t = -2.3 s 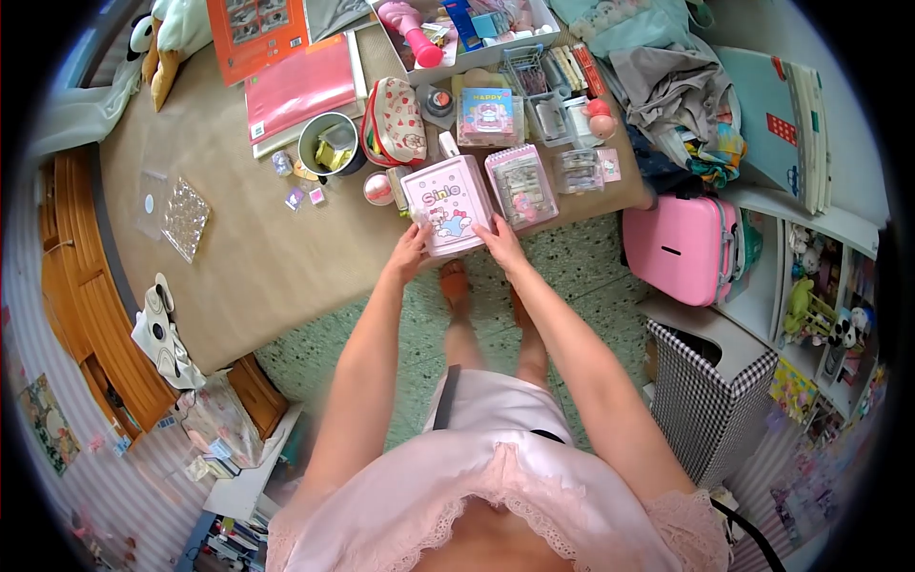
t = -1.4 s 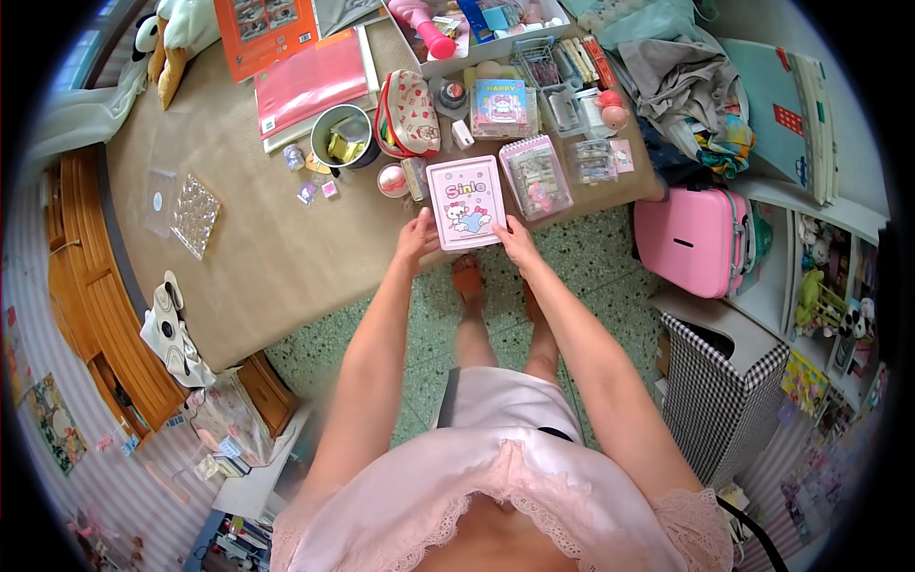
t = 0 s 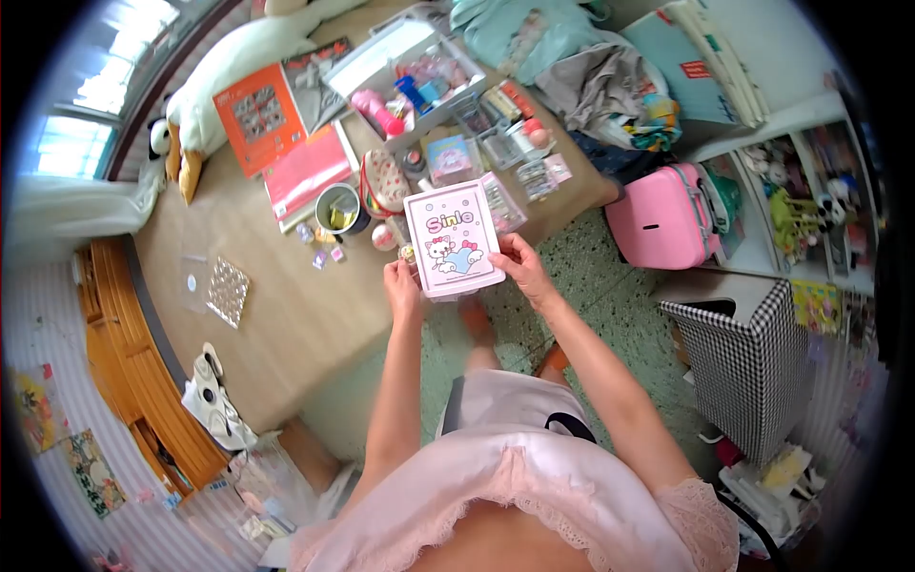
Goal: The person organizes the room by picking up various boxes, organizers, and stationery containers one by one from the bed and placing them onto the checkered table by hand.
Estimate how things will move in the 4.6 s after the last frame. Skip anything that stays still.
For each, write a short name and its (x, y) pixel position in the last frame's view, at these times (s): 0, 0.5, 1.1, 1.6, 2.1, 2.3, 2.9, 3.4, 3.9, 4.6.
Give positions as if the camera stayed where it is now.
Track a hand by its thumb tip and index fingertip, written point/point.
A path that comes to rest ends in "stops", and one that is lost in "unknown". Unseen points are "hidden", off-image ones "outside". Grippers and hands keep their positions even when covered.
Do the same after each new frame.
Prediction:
pink Sinlo drawer box: (453, 240) (742, 309) (793, 400) (809, 402) (818, 367) (813, 355) stops
small pale yellow trinket: (407, 253) (739, 317) (804, 396) (823, 389) (825, 370) (824, 360) (826, 367) (847, 371) (864, 364) (874, 345)
left hand: (398, 258)/(405, 261) (730, 316)/(723, 315) (801, 388)/(796, 387) (821, 382)/(817, 382) (823, 366)/(819, 366) (822, 357)/(818, 356) (822, 363)/(820, 365) (844, 365)/(842, 364) (862, 359)/(860, 358) (866, 352)/(864, 350)
right hand: (494, 257)/(492, 245) (784, 373)/(778, 355) (803, 436)/(800, 429) (815, 426)/(811, 420) (824, 387)/(821, 383) (820, 378)/(817, 372) (822, 376)/(821, 377) (848, 370)/(846, 365) (862, 365)/(864, 357) (873, 344)/(873, 341)

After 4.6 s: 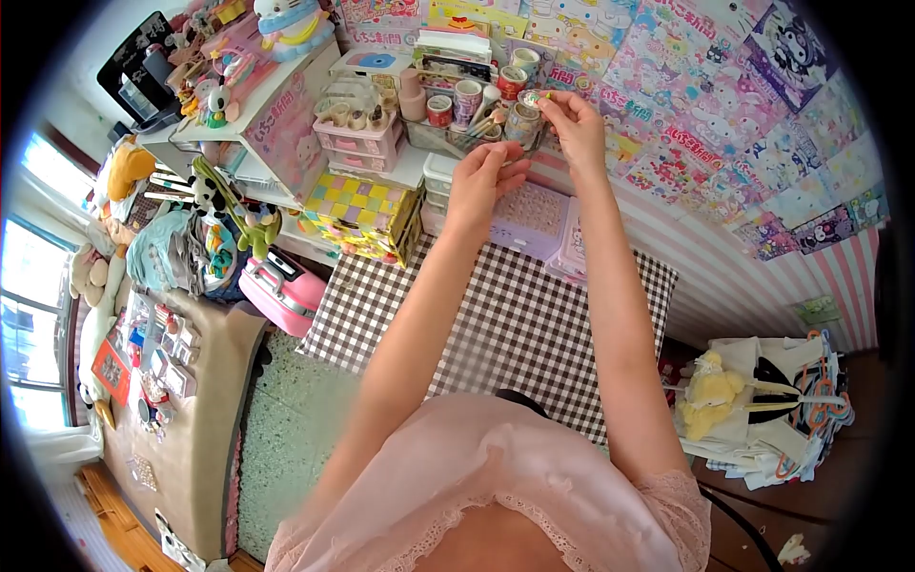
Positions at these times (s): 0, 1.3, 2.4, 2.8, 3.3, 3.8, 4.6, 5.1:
left hand: (500, 146)/(515, 146) (399, 281)/(411, 279) (165, 434)/(167, 430) (149, 419)/(153, 414) (151, 386)/(156, 386) (158, 366)/(163, 374) (153, 364)/(158, 372) (146, 362)/(151, 369)
right hand: (545, 99)/(543, 96) (400, 304)/(390, 287) (172, 441)/(164, 433) (156, 411)/(153, 402) (154, 371)/(157, 363) (159, 361)/(172, 353) (155, 359)/(172, 353) (151, 357)/(168, 352)

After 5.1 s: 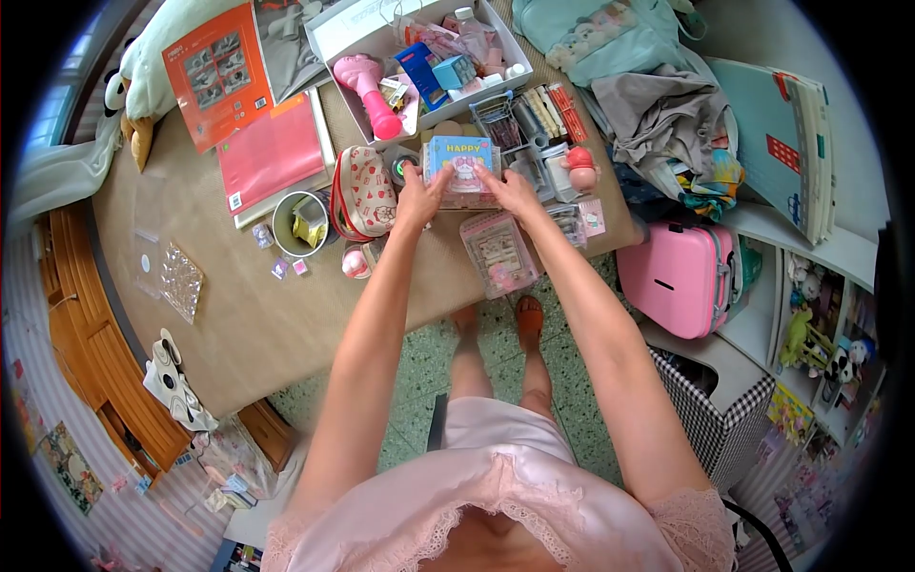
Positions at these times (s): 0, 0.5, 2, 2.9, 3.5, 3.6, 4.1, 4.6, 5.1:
clear box with blue HAPPY top: (462, 169) (463, 168) (730, 524) (757, 485) (769, 452) stops
left hand: (451, 168)/(415, 168) (446, 174)/(412, 170) (736, 527)/(733, 510) (761, 493)/(760, 474) (763, 465)/(762, 451) (762, 463)/(761, 451) (762, 464)/(764, 454) (762, 470)/(761, 459) (767, 480)/(767, 470)
right hand: (476, 170)/(503, 180) (487, 179)/(515, 181) (723, 546)/(723, 527) (755, 498)/(752, 488) (768, 465)/(765, 454) (768, 465)/(766, 454) (771, 468)/(768, 457) (768, 463)/(773, 464) (773, 476)/(776, 474)

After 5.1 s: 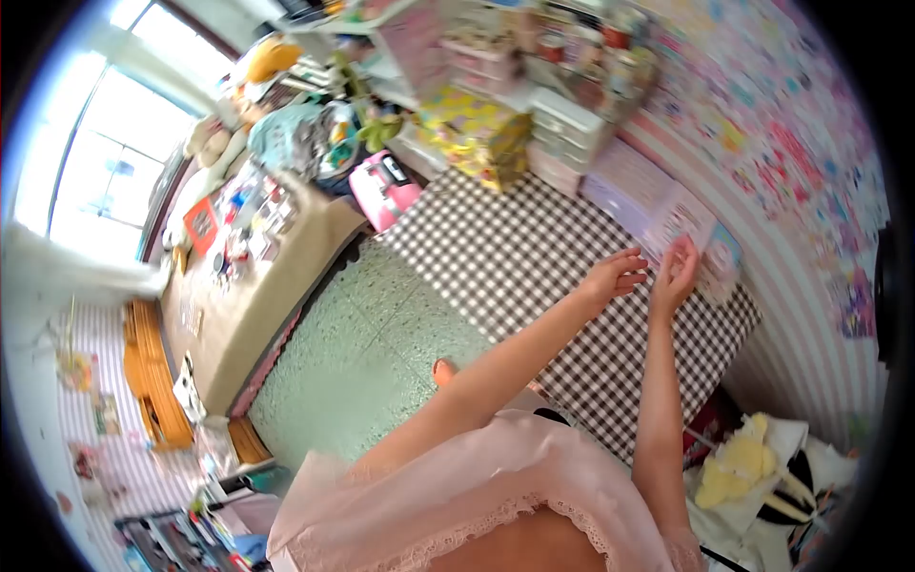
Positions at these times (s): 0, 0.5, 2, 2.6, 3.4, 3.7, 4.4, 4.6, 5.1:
clear organizer with tape rolls: hidden hidden (244, 187) (265, 187) (259, 183) (258, 183) (250, 180) (242, 177) (223, 166)
left hand: (632, 257)/(638, 252) (301, 257)/(314, 246) (233, 220)/(239, 220) (263, 196)/(268, 200) (262, 192)/(266, 190) (258, 191)/(262, 192) (250, 191)/(250, 190) (241, 188)/(242, 188) (223, 177)/(228, 172)
right hand: (672, 249)/(680, 239) (307, 259)/(303, 247) (255, 191)/(258, 187) (272, 188)/(283, 182) (262, 181)/(271, 183) (263, 180)/(273, 184) (256, 176)/(264, 182) (247, 174)/(256, 177) (228, 164)/(238, 168)

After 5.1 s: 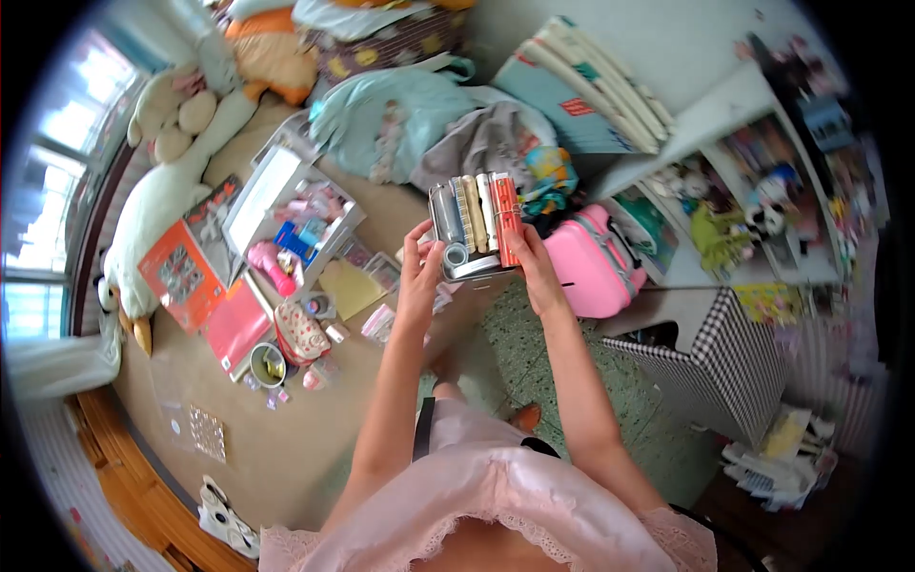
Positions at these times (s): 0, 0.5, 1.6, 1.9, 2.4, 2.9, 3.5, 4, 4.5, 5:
clear organizer with tape rolls: (475, 225) (751, 406) (763, 384) (758, 381) (756, 379) (789, 376) (809, 333) (807, 337) stops
left hand: (442, 245)/(434, 227) (723, 403)/(724, 365) (751, 382)/(744, 364) (742, 382)/(740, 367) (743, 377)/(737, 364) (781, 375)/(777, 362) (806, 330)/(803, 314) (802, 334)/(799, 321) (800, 342)/(795, 330) (785, 359)/(781, 347)
right hand: (514, 232)/(503, 233) (762, 419)/(749, 408) (762, 394)/(761, 393) (758, 390)/(761, 387) (756, 389)/(761, 377) (787, 387)/(783, 376) (798, 347)/(805, 334) (795, 349)/(802, 338) (796, 351)/(803, 346) (784, 366)/(788, 357)

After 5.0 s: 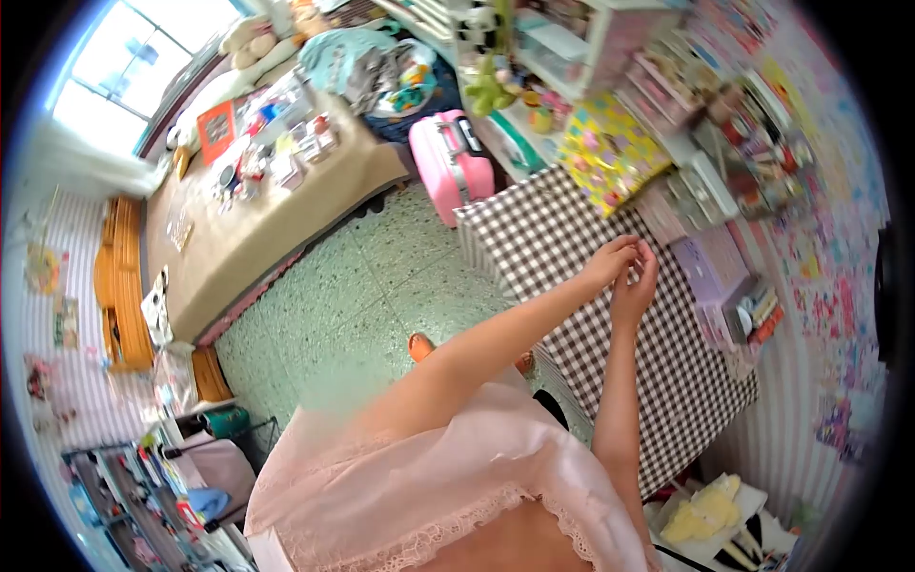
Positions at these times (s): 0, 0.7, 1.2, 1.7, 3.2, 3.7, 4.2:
pink spiral notebook and clear case stack: (286, 170) (286, 170) (286, 170) (286, 170) (268, 163) (267, 125) (367, 218)
left hand: (635, 250)/(638, 238) (295, 216)/(304, 206) (250, 200)/(257, 194) (252, 178)/(259, 178) (263, 159)/(269, 167) (265, 126)/(273, 126) (356, 202)/(385, 204)
right hand: (628, 257)/(641, 244) (296, 226)/(296, 208) (253, 200)/(251, 191) (263, 169)/(269, 159) (267, 159)/(283, 162) (263, 124)/(280, 125) (351, 226)/(389, 242)

